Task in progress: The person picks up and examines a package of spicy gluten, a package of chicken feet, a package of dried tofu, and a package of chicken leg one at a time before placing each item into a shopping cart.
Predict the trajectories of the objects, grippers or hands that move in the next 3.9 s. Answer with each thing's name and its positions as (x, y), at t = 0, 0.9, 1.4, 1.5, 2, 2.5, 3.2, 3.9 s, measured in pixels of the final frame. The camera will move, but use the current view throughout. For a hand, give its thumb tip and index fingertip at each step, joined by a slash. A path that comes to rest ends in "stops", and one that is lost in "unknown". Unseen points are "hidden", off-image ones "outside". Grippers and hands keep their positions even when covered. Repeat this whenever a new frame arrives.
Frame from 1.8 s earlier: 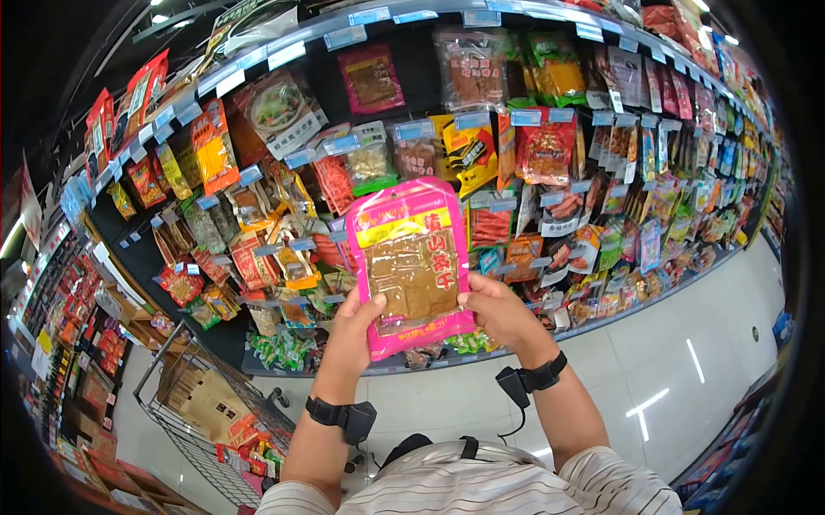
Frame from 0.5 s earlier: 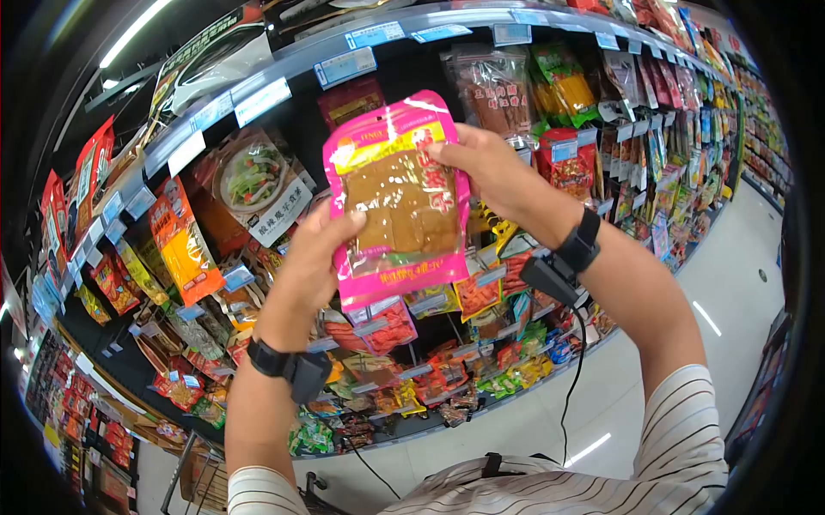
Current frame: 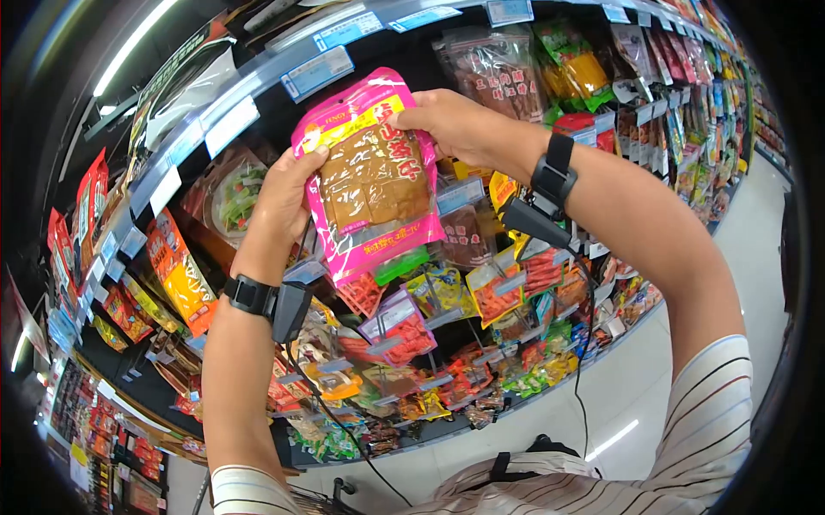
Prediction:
pink dried tofu package with large red lettering: (369, 178) (396, 135) (389, 132) (394, 134) (413, 143) (406, 133) (398, 127) (381, 127)
left hand: (325, 148)/(335, 138) (320, 104)/(324, 97) (305, 91)/(307, 88) (312, 91)/(310, 89) (334, 94)/(330, 93) (319, 86)/(318, 83) (311, 85)/(307, 79) (343, 134)/(341, 144)
right hand: (389, 120)/(380, 121) (394, 98)/(387, 106) (384, 88)/(380, 100) (387, 89)/(383, 100) (400, 96)/(394, 106) (390, 83)/(380, 91) (385, 74)/(376, 81) (379, 90)/(372, 96)

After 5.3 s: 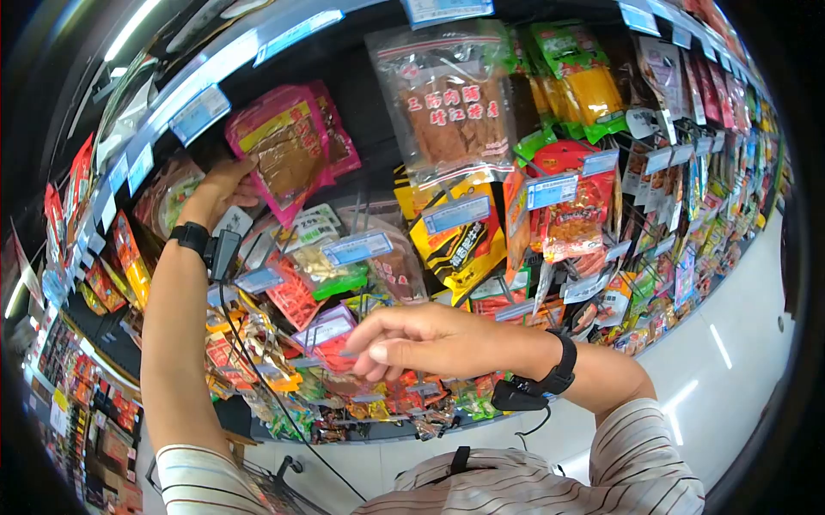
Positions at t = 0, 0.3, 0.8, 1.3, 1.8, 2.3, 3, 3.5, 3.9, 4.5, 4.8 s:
left hand: (257, 155)/(259, 169) (217, 195)/(221, 198) (309, 431)/(315, 427) outside outside outside outside outside outside outside outside
right hand: (376, 352)/(354, 353) (373, 375)/(361, 382) (365, 413)/(362, 418) (298, 500)/(303, 503) outside outside outside outside outside stops

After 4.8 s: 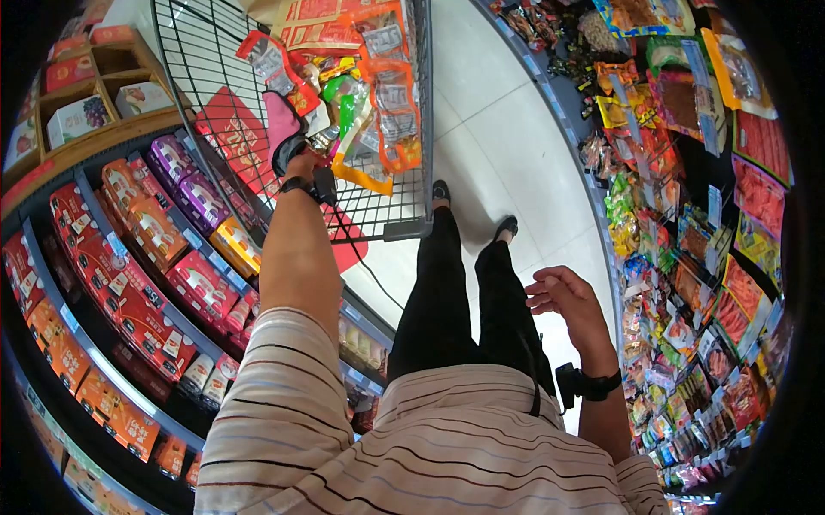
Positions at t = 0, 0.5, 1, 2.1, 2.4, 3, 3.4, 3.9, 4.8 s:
pink dried tofu packs with barcode sticker: hidden (312, 151) (283, 159) (725, 432) (729, 438) (735, 445) (734, 445) hidden hidden
left hand: (316, 163)/(317, 163) (304, 135)/(309, 139) (264, 157)/(275, 144) (693, 502)/(741, 430) (721, 458)/(741, 416) (729, 448)/(746, 414) (723, 452)/(737, 431) unknown
right hand: (551, 279)/(538, 276) (552, 277)/(537, 276) (573, 288)/(554, 283) (733, 422)/(749, 391) unknown

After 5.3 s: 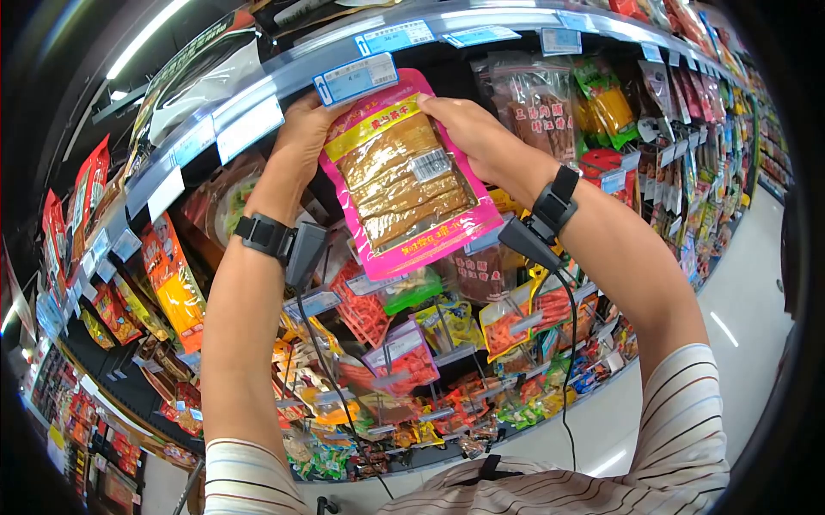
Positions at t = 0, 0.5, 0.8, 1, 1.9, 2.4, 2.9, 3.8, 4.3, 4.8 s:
pink dried tofu packs with barcode sticker: (404, 175) (404, 165) (396, 169) (396, 169) (394, 167) (396, 171) (404, 166) (382, 153) (389, 166) hidden
left hand: (353, 97)/(354, 93) (346, 84)/(352, 84) (347, 84)/(356, 79) (346, 79)/(347, 66) (341, 82)/(335, 59) (347, 86)/(349, 70) (359, 112)/(358, 114) (365, 133)/(352, 131) (327, 177)/(317, 179) outside
right hand: (422, 98)/(405, 118) (423, 90)/(402, 108) (420, 97)/(403, 111) (416, 97)/(401, 111) (413, 98)/(401, 113) (418, 98)/(403, 113) (415, 103)/(405, 115) (455, 118)/(451, 127) (544, 286)/(514, 286) (496, 460)/(493, 469)

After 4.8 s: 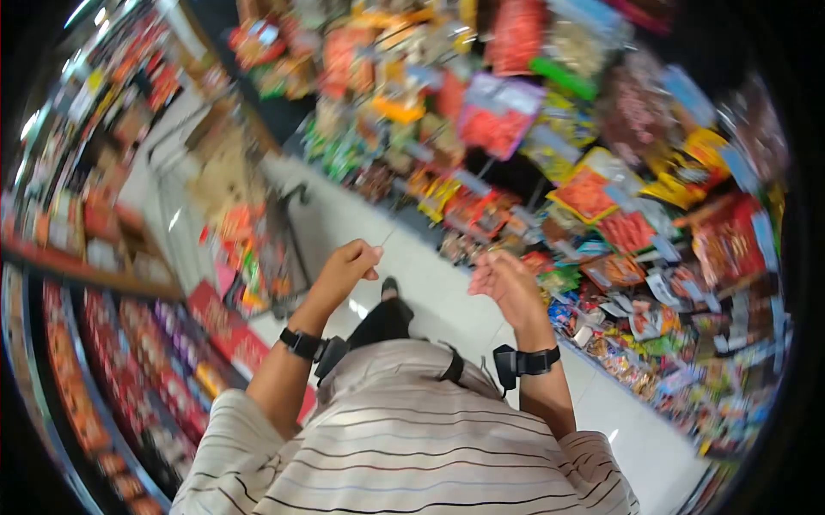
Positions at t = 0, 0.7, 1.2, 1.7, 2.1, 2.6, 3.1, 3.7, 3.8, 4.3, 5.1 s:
orange braised poultry leg package: hidden (269, 264) (269, 264) (269, 261) (265, 270) (218, 274) (206, 278) (202, 268) (201, 267) (194, 243) (243, 241)
left hand: (378, 252)/(373, 264) (256, 302)/(262, 309) (248, 272)/(251, 279) (271, 277)/(273, 285) (261, 284)/(261, 292) (205, 283)/(212, 285) (191, 289)/(198, 291) (187, 284)/(194, 283) (186, 283)/(192, 282) (158, 245)/(174, 253) (215, 240)/(225, 241)
right hand: (494, 257)/(481, 262) (373, 255)/(367, 263) (299, 264)/(297, 273) (295, 264)/(294, 271) (288, 262)/(286, 269) (257, 262)/(261, 265) (241, 279)/(244, 266) (216, 278)/(206, 252) (212, 275)/(201, 251) (198, 237)/(207, 245) (253, 237)/(264, 244)

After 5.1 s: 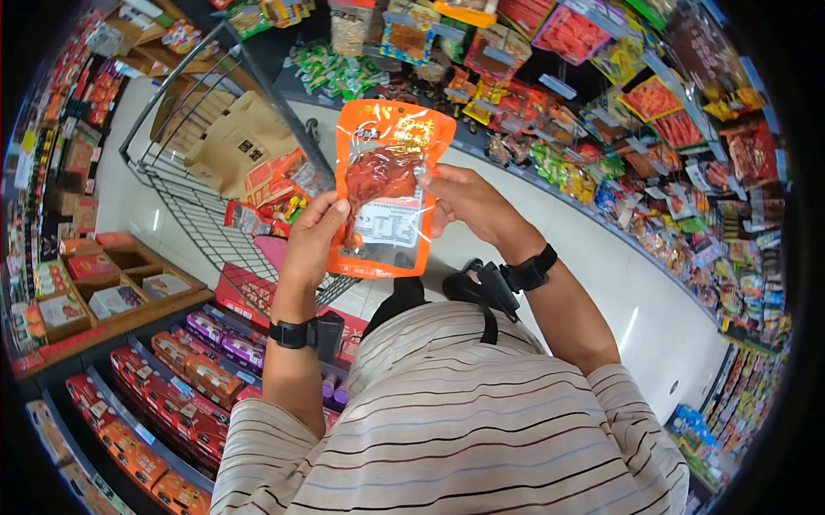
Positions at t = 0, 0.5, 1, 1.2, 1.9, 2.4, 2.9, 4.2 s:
orange braised poultry leg package: (387, 189) (446, 201) (503, 206) (517, 208) (564, 214) (583, 225) (575, 223) (586, 202)
left hand: (343, 203)/(354, 199) (408, 199)/(416, 205) (471, 203)/(475, 206) (489, 208)/(492, 210) (544, 210)/(545, 217) (576, 211)/(571, 216) (571, 191)/(569, 192) (584, 167)/(580, 162)
right hand: (422, 179)/(415, 185) (480, 195)/(467, 199) (542, 189)/(523, 192) (553, 193)/(535, 194) (594, 206)/(577, 205) (603, 217)/(587, 215) (596, 214)/(582, 214) (615, 180)/(601, 174)

